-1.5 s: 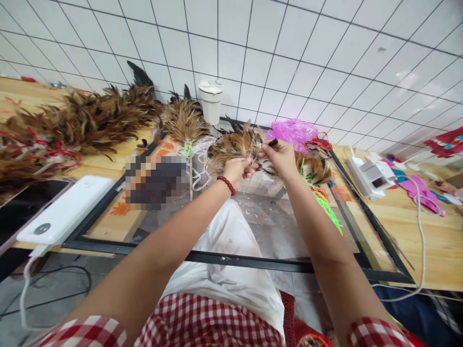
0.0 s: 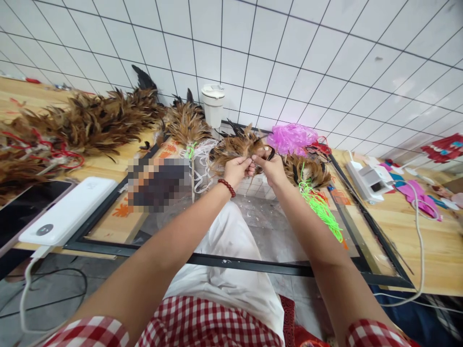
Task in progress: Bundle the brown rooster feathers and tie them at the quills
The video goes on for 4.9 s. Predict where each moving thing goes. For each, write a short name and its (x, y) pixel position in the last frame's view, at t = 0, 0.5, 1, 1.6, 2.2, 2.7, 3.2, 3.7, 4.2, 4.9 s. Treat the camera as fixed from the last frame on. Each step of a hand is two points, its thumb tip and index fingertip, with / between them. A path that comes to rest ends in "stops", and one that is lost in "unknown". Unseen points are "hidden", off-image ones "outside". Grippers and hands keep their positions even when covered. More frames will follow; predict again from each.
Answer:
brown feather bunch: (242, 150) (244, 147) (248, 154) (244, 148) (238, 146) (237, 146) (239, 149) (245, 153) (234, 143) (244, 150)
left hand: (254, 159)/(253, 162) (253, 158)/(252, 161) (263, 167)/(260, 172) (255, 158)/(252, 162) (244, 153)/(244, 155) (245, 152)/(246, 156) (253, 159)/(253, 162) (259, 169)/(256, 173) (242, 150)/(242, 154) (256, 162)/(255, 166)
right hand: (251, 155)/(256, 158) (277, 137)/(277, 137) (257, 163)/(261, 170) (259, 162)/(252, 156) (263, 161)/(259, 158) (267, 155)/(263, 154) (268, 157)/(263, 156) (266, 157)/(263, 159) (255, 166)/(254, 168) (256, 158)/(257, 161)

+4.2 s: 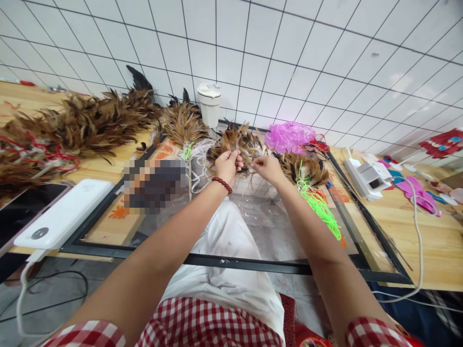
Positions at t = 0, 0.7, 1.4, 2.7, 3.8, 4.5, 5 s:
brown feather bunch: (231, 143) (242, 150) (238, 156) (241, 149) (240, 155) (244, 172) (243, 178)
orange-red cord: hidden hidden hidden (311, 228) (309, 219) (266, 176) (265, 180)
left hand: (239, 149)/(240, 154) (254, 161)/(253, 165) (258, 170)/(257, 174) (252, 152)/(251, 159) (255, 157)/(253, 163) (269, 172)/(266, 178) (268, 176)/(263, 183)
right hand: (252, 166)/(252, 168) (253, 157)/(255, 160) (253, 167)/(257, 164) (302, 179)/(299, 181) (315, 227)/(314, 232) (267, 176)/(268, 172) (265, 184)/(266, 184)

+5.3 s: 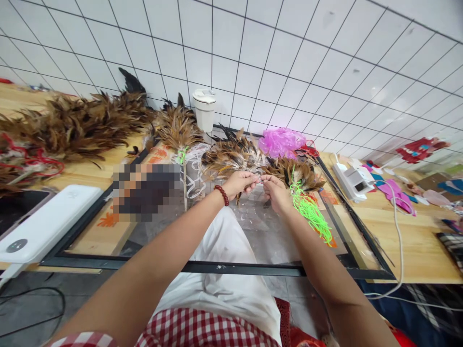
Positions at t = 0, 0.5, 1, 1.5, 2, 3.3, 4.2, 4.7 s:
left hand: (262, 177)/(258, 184) (265, 185)/(259, 190) (261, 177)/(256, 184) (261, 192)/(257, 196) (259, 176)/(258, 182) (264, 173)/(260, 179) (262, 183)/(260, 191) (265, 181)/(261, 185)

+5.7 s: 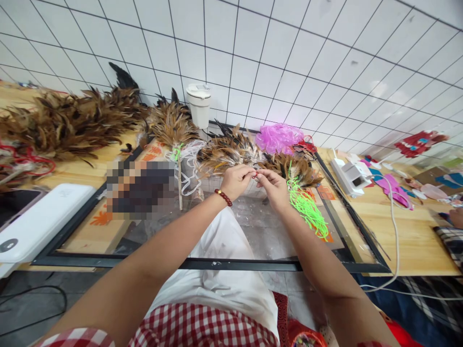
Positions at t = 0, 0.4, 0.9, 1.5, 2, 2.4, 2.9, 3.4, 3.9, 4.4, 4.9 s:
brown feather bunch: (238, 174) (239, 174) (254, 174) (273, 169) (273, 172) (273, 171) (274, 171) (275, 172) (308, 148) (302, 165) (300, 171)
orange-red cord: (256, 173) (257, 174) (260, 176) (254, 170) (256, 175) (257, 178) (256, 177) (255, 177) (296, 164) hidden hidden
left hand: (254, 173)/(258, 176) (255, 172)/(257, 177) (249, 169)/(250, 173) (251, 162)/(244, 167) (257, 176)/(248, 171) (258, 180)/(252, 177) (256, 176)/(249, 172) (256, 177)/(247, 172) (257, 177)/(251, 171) (255, 174)/(251, 171) (225, 155)/(224, 158)
right hand: (258, 175)/(256, 171) (260, 174)/(260, 178) (265, 175)/(267, 177) (259, 177)/(261, 180) (257, 178)/(259, 181) (258, 177)/(259, 180) (260, 176)/(260, 179) (257, 177)/(259, 177) (297, 157)/(298, 157) (289, 168)/(294, 162) (245, 163)/(244, 159)

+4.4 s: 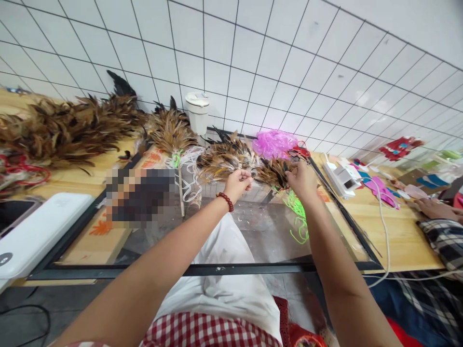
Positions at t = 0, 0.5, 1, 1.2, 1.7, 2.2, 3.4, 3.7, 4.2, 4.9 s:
left hand: (254, 178)/(250, 176) (225, 161)/(224, 164) (236, 164)/(235, 166) (242, 168)/(242, 170) (243, 166)/(242, 169) (243, 165)/(242, 169) (241, 166)/(240, 170) (245, 166)/(242, 171) (240, 162)/(237, 169) (243, 164)/(242, 168)
right hand: (286, 172)/(290, 166) (244, 168)/(243, 164) (242, 165)/(242, 168) (247, 164)/(247, 168) (243, 171)/(238, 171) (240, 172)/(238, 173) (253, 163)/(252, 166) (245, 167)/(246, 171) (238, 174)/(236, 175) (248, 166)/(247, 168)

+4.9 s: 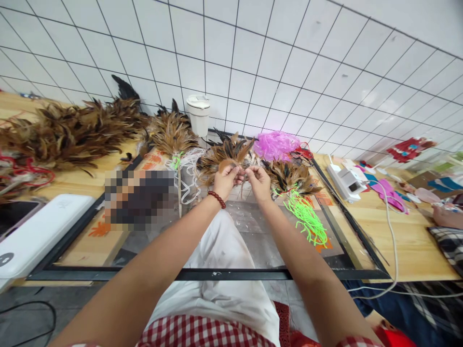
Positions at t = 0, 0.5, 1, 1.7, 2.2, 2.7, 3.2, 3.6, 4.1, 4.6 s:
brown feather bunch: (234, 154) (230, 166) (219, 152) (224, 148) (232, 153) (231, 160) (221, 153) (219, 153) (228, 158) (232, 158)
left hand: (243, 167)/(242, 170) (251, 180)/(252, 180) (226, 158)/(229, 160) (232, 160)/(235, 164) (240, 167)/(241, 170) (245, 173)/(246, 176) (231, 162)/(234, 165) (228, 160)/(229, 165) (241, 168)/(241, 172) (241, 169)/(242, 173)
right hand: (248, 169)/(247, 171) (249, 171)/(253, 177) (246, 179)/(247, 182) (260, 162)/(263, 166) (247, 170)/(249, 168) (246, 171)/(252, 175) (253, 172)/(254, 167) (258, 173)/(253, 171) (249, 170)/(249, 173) (247, 174)/(244, 173)

